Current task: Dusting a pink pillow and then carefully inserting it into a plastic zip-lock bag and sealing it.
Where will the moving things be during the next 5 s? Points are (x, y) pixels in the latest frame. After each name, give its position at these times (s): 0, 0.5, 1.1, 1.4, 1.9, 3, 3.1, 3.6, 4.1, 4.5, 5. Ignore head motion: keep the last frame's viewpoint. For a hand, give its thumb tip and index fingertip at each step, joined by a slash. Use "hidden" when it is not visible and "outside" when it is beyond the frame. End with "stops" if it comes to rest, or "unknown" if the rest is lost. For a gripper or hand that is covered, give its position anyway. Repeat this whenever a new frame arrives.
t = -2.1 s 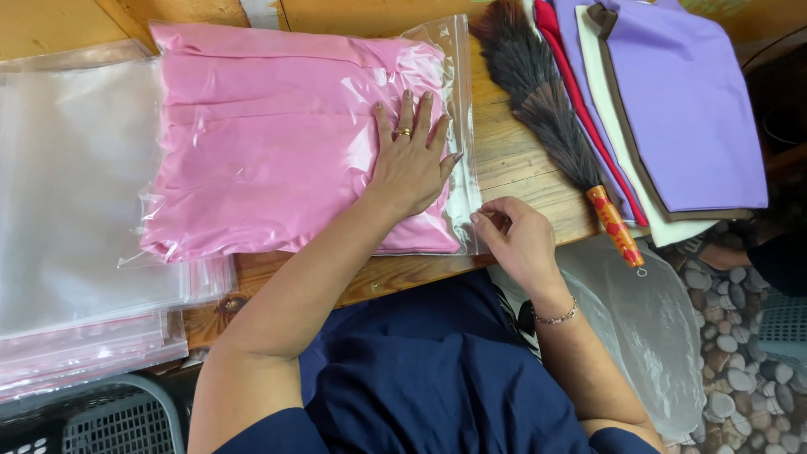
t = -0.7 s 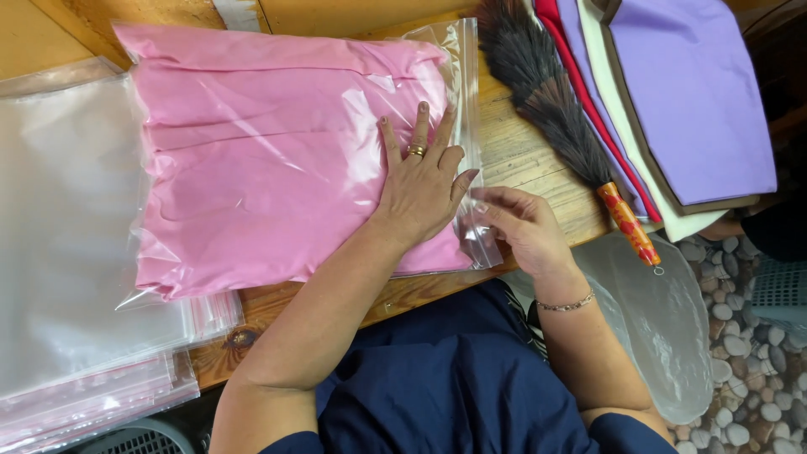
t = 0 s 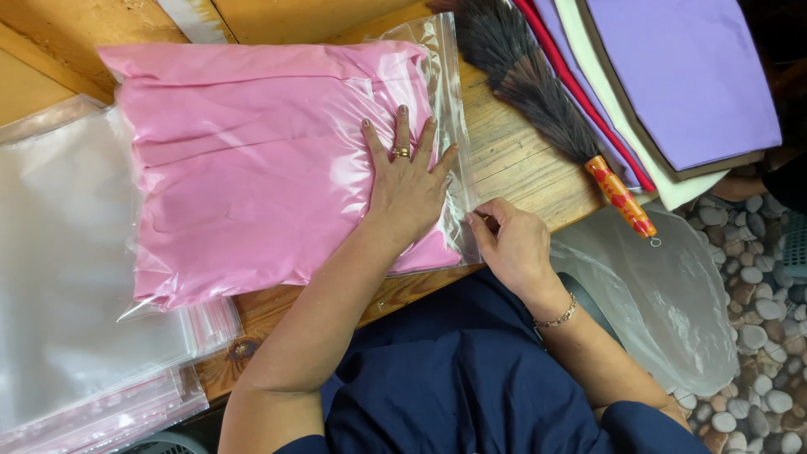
pink pillow in clear zip-lock bag: (288, 168) (287, 168) (298, 162) (298, 164) (297, 165) (301, 155) (302, 158) (300, 156) (300, 154) (306, 157) (308, 155)
left hand: (447, 181)/(453, 149) (448, 182)/(454, 152) (455, 179)/(451, 142) (458, 187)/(461, 174) (492, 238)/(470, 201) (491, 248)/(476, 217) (491, 247)/(474, 216) (489, 246)/(474, 215) (492, 244)/(472, 222) (478, 225)/(482, 190) (316, 236)/(317, 161)
right hand: (474, 218)/(479, 215) (479, 234)/(485, 221) (469, 254)/(475, 242) (468, 255)/(475, 242) (491, 161)/(476, 147) (483, 112)/(469, 98) (488, 133)/(469, 115) (498, 186)/(461, 175) (485, 120)/(455, 106) (485, 102)/(482, 79) (464, 204)/(479, 171)

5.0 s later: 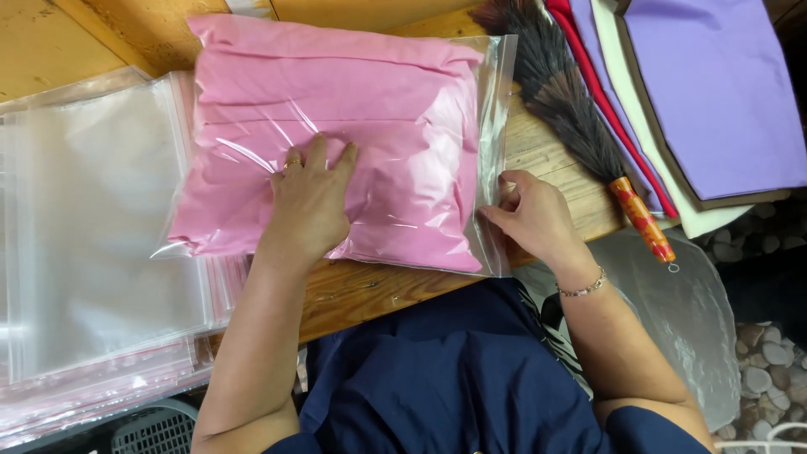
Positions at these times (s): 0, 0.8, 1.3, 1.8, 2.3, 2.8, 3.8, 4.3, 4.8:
pink pillow in clear zip-lock bag: (340, 145) (310, 224) (305, 212) (305, 193) (288, 192) (290, 189) (292, 194) stops
left hand: (339, 224)/(349, 152) (415, 188)/(403, 165) (487, 154)/(498, 137) (468, 124)/(465, 123) (438, 117)/(437, 117) (442, 122)/(439, 124) (443, 131)/(438, 132) (436, 129)/(440, 128) (415, 109)/(415, 108)
right hand: (486, 209)/(504, 179) (514, 177)/(523, 185) (513, 185)/(518, 155) (505, 147)/(505, 127) (472, 122)/(477, 120) (462, 135)/(465, 112) (458, 132)/(460, 124) (455, 138)/(456, 126) (462, 135)/(463, 131)

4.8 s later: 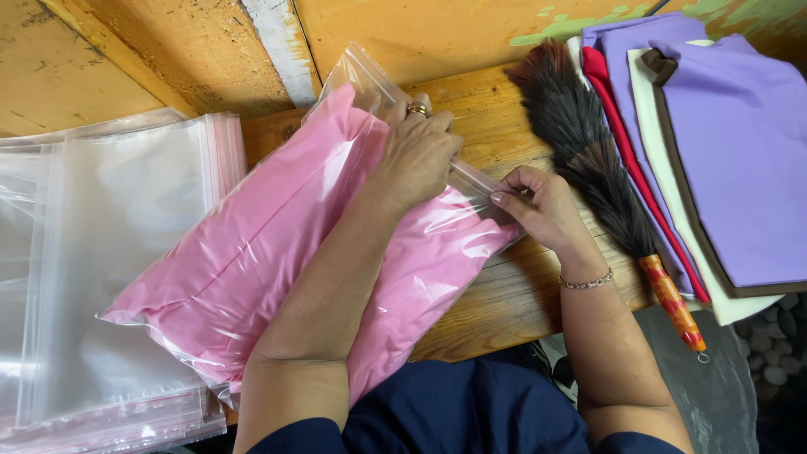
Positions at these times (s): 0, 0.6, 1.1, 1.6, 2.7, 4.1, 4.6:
left hand: (448, 167)/(448, 166) (439, 161)/(438, 158) (420, 140)/(418, 135) (420, 146)/(416, 143) (414, 148)/(409, 158) (427, 149)/(426, 155) (460, 163)/(458, 165)
right hand: (495, 200)/(496, 195) (472, 181)/(471, 174) (470, 190)/(473, 182) (467, 170)/(469, 165) (454, 169)/(451, 167) (474, 180)/(476, 175) (512, 250)/(513, 255)

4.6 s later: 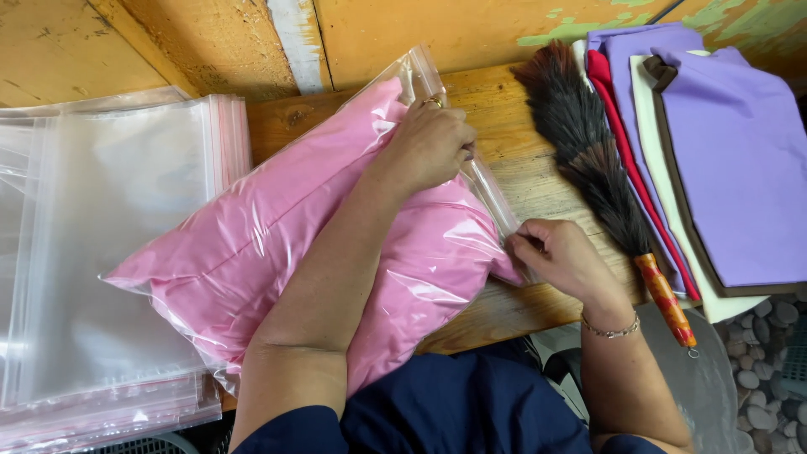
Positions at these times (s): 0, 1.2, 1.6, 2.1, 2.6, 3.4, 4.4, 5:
pink pillow in clear zip-lock bag: (334, 237) (338, 252) (342, 255) (330, 243) (331, 245) (331, 244) (336, 237) (339, 240)
left hand: (465, 157)/(463, 159) (472, 286)/(474, 279) (494, 229)/(483, 189) (484, 211)/(473, 169) (491, 218)/(483, 180) (479, 217)/(481, 190) (513, 233)/(491, 198) (542, 287)/(500, 221)
right hand: (513, 245)/(514, 250) (516, 295)/(525, 311) (508, 214)/(511, 213) (500, 185)/(495, 189) (499, 202)/(495, 206) (499, 218)/(501, 222) (505, 195)/(510, 197) (498, 164)/(502, 163)

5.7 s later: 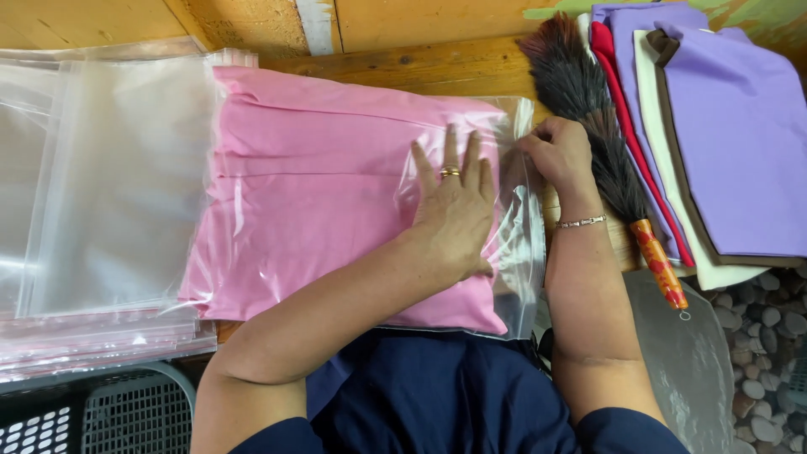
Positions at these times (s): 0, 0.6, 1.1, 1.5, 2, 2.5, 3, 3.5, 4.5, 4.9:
pink pillow in clear zip-lock bag: (359, 202) (390, 189) (428, 121) (433, 140) (436, 150) (437, 114) (441, 141) (441, 149) (425, 117) (418, 121)
left hand: (487, 273)/(485, 161) (462, 299)/(472, 218) (447, 258)/(492, 222) (384, 225)/(419, 185) (438, 261)/(433, 236) (432, 221)/(429, 188) (449, 257)/(429, 248) (457, 288)/(441, 275) (442, 267)/(448, 250) (432, 248)/(425, 241)
right hand: (520, 143)/(528, 138) (466, 133)/(490, 88) (528, 124)/(556, 103) (535, 104)/(583, 75) (466, 264)/(479, 265) (447, 230)/(453, 208) (481, 260)/(483, 262) (477, 287)/(478, 288) (496, 92)/(527, 38) (490, 89)/(527, 32)

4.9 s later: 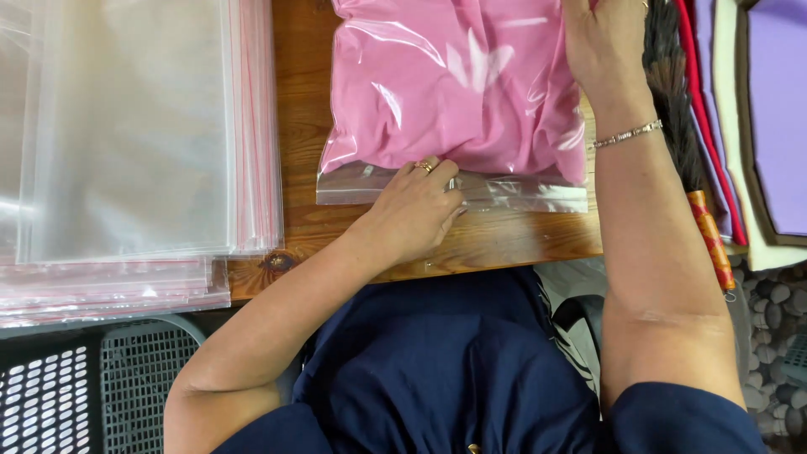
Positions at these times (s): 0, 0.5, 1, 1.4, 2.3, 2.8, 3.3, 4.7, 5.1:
pink pillow in clear zip-lock bag: (456, 63) (472, 79) (472, 73) (472, 72) (466, 81) stops
left hand: (459, 212)/(450, 204) (472, 229)/(468, 207) (473, 227)/(461, 210) (475, 214)/(467, 202) (484, 225)/(477, 221) (484, 225)/(474, 223) (485, 229)/(475, 222) (499, 223)/(487, 226) (497, 224)/(487, 226)
right hand: (551, 23)/outside (518, 234)/(518, 212) (527, 208)/(526, 206) (517, 209)/(526, 201) (507, 220)/(512, 215) (502, 217)/(506, 217) (522, 217)/(524, 215) (526, 225)/(528, 219) (524, 223)/(528, 227)

